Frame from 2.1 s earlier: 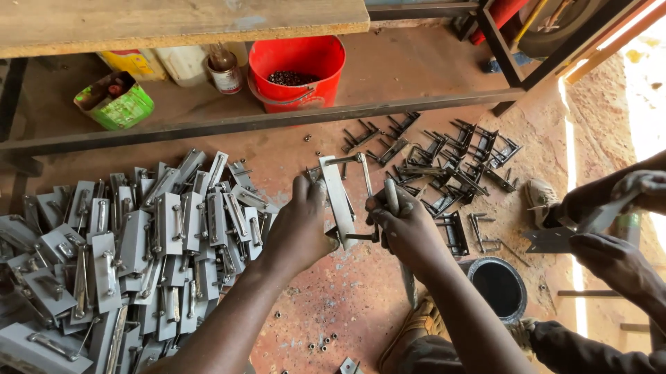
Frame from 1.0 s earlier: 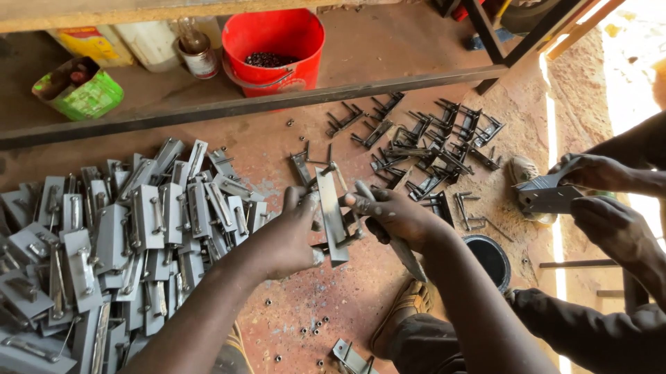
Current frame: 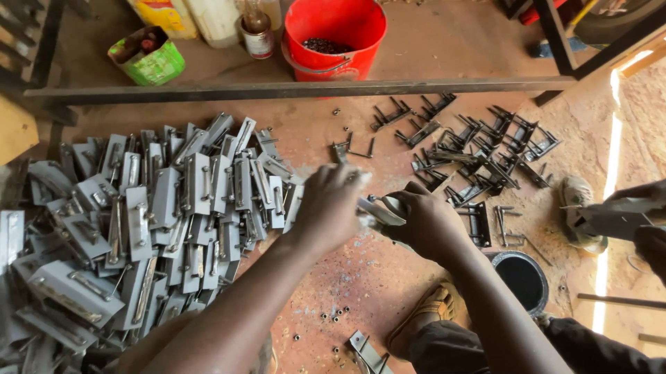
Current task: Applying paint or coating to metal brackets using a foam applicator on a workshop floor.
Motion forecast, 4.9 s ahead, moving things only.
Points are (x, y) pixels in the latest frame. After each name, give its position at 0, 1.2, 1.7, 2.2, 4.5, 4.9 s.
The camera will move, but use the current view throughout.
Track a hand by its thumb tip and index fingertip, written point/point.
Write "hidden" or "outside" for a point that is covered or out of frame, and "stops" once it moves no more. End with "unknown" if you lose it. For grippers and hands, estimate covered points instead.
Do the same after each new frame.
grey paint-covered brush: (395, 206) (364, 285) (377, 323) (377, 327) (416, 241) hidden
grey painted angle bracket: (375, 211) outside outside hidden hidden hidden
steel angle bracket with holes: (437, 181) (437, 181) (437, 181) (437, 181) (411, 209) (348, 249)
left hand: (351, 213)/(362, 187) outside outside outside (386, 261)/(374, 267) (375, 274)/(361, 250)
right hand: (383, 229)/(389, 201) (347, 277)/(360, 287) (347, 298)/(347, 293) (359, 283)/(356, 287) (416, 207)/(423, 213) (354, 252)/(357, 258)

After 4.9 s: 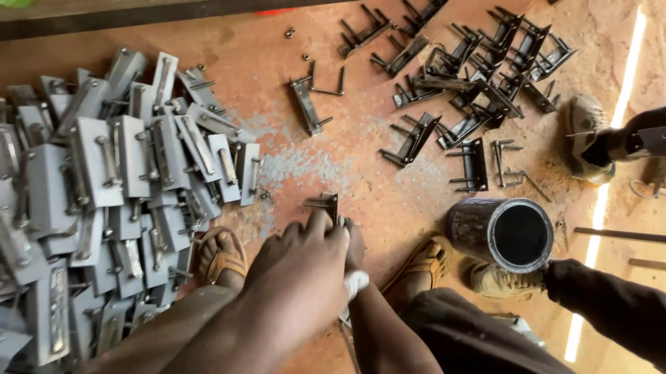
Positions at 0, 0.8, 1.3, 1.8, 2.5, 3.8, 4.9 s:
grey paint-covered brush: hidden hidden (466, 213) (531, 196) hidden (540, 240) (447, 46)
steel angle bracket with holes: (329, 213) (359, 258) (416, 157) (385, 141) (396, 181) (384, 182) (366, 106)
left hand: (362, 281)/(340, 247) (344, 212)/(335, 193) (385, 222)/(369, 218) (358, 173)/(357, 166) (352, 187)/(352, 215) (343, 171)/(347, 162) (303, 68)/(320, 90)
right hand: (336, 219)/(341, 224) (349, 189)/(357, 201) (430, 163)/(435, 155) (535, 133)/(512, 159) (511, 230)/(510, 216) (585, 262)/(549, 253) (490, 36)/(488, 33)

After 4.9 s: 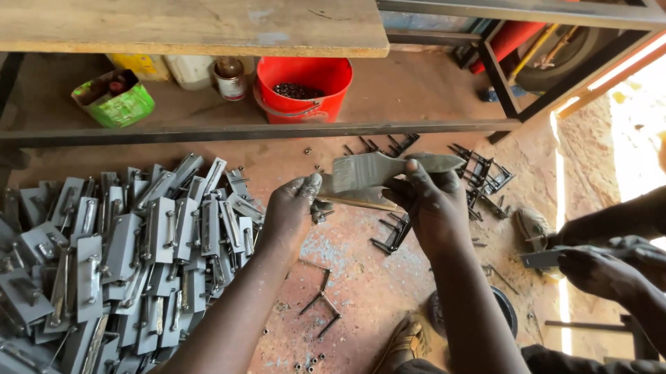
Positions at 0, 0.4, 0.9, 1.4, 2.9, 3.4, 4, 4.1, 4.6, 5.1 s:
grey paint-covered brush: (393, 168) (405, 174) (391, 183) (456, 177) (454, 181) (442, 183) (385, 203) (394, 198) (381, 206) (379, 205)
steel angle bracket with holes: (354, 194) (357, 199) (358, 208) (346, 194) (347, 201) (345, 198) (354, 210) (350, 212) (357, 214) (351, 221)
left hand: (322, 174)/(329, 184) (326, 185)/(331, 191) (321, 195)/(326, 193) (305, 188)/(308, 184) (305, 190)/(308, 187) (308, 191)/(311, 188) (328, 209)/(329, 205) (329, 209)/(331, 206) (329, 213)/(336, 207) (323, 210)/(330, 198)
right hand: (411, 166)/(413, 164) (420, 168)/(419, 166) (397, 178)/(398, 172) (458, 171)/(462, 168) (460, 172)/(463, 168) (447, 175)/(453, 171) (389, 184)/(393, 190) (401, 181)/(404, 188) (389, 187)/(390, 189) (373, 199)/(377, 196)

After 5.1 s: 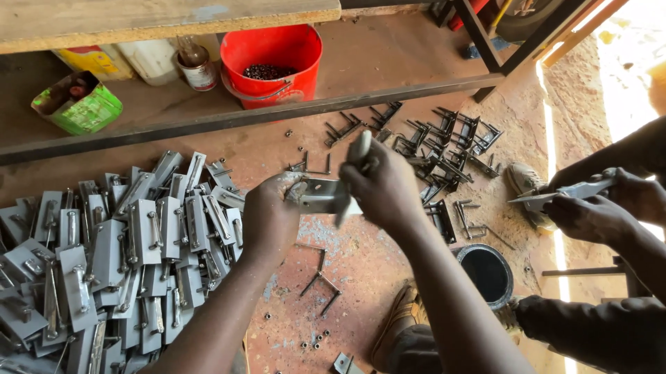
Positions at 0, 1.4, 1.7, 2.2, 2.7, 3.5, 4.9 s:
grey paint-covered brush: (352, 177) (413, 151) (353, 170) (359, 168) (381, 161) (342, 150) (407, 138)
steel angle bracket with holes: (326, 196) (316, 176) (314, 175) (313, 175) (307, 172) (325, 178) (313, 176)
left hand: (295, 189)/(302, 176) (273, 164)/(277, 156) (283, 175)/(289, 166) (277, 175)/(283, 162) (276, 171)/(279, 160) (278, 169)/(278, 162) (269, 168)/(278, 168)
right hand: (344, 171)/(349, 168) (425, 135)/(428, 136) (364, 150)/(365, 151) (363, 150)/(365, 153) (389, 147)/(389, 144) (354, 135)/(357, 136) (419, 120)/(423, 119)

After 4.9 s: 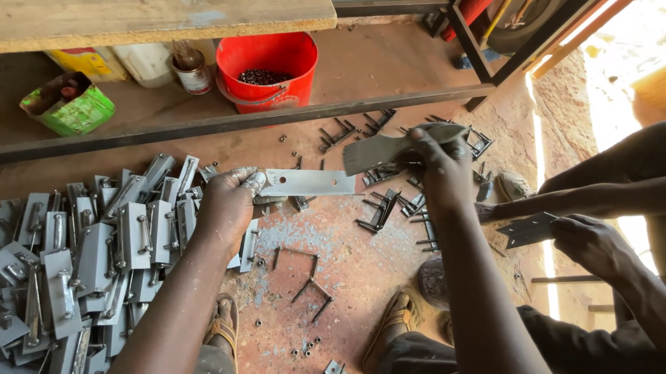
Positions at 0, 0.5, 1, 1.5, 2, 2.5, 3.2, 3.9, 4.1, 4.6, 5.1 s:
grey paint-covered brush: (401, 146) (347, 160) (413, 146) (408, 146) (387, 152) (375, 158) (362, 155) (370, 167) (387, 166) (369, 172) (372, 173)
steel angle bracket with holes: (307, 183) (317, 189) (299, 176) (270, 174) (270, 215) (263, 232) (320, 208) (308, 185) (293, 177) (306, 189) (322, 201)
left hand: (263, 175)/(272, 174) (276, 177)/(282, 179) (255, 177)/(259, 166) (257, 189)/(267, 183) (248, 194)/(258, 188) (243, 217)/(249, 206) (290, 198)/(295, 195) (268, 175)/(275, 168) (255, 169)/(259, 164) (267, 179)/(272, 173) (279, 185)/(285, 180)
right hand: (412, 129)/(416, 128) (357, 144)/(358, 142) (427, 130)/(425, 136) (427, 131)/(426, 138) (409, 136)/(408, 146) (393, 143)/(391, 155) (383, 134)/(378, 141) (386, 148)/(384, 155) (399, 148)/(398, 155) (371, 158)/(370, 162) (386, 152)/(385, 160)

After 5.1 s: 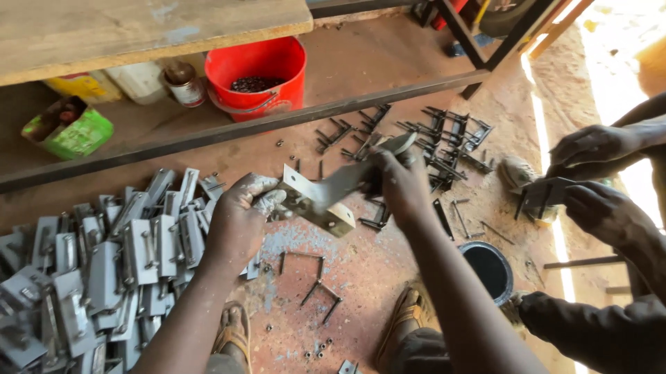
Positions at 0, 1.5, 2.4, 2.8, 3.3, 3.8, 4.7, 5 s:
grey paint-covered brush: (362, 171) (353, 157) (361, 179) (369, 157) (376, 166) (351, 158) (469, 247) (500, 268)
steel angle bracket with holes: (315, 204) (320, 207) (288, 187) (279, 181) (283, 188) (313, 216) (295, 200) (280, 206)
left hand: (271, 192)/(277, 185) (282, 194)/(288, 190) (242, 181)/(245, 177) (237, 174)/(240, 165) (248, 187)/(254, 182) (285, 205)/(295, 204) (258, 185)/(262, 182) (251, 192)/(251, 183)
right hand: (374, 149)/(374, 158) (368, 131)/(366, 142) (365, 159)/(363, 164) (381, 138)/(377, 145) (386, 144)/(382, 154) (373, 138)/(367, 147) (465, 261)/(457, 245) (502, 272)/(499, 269)

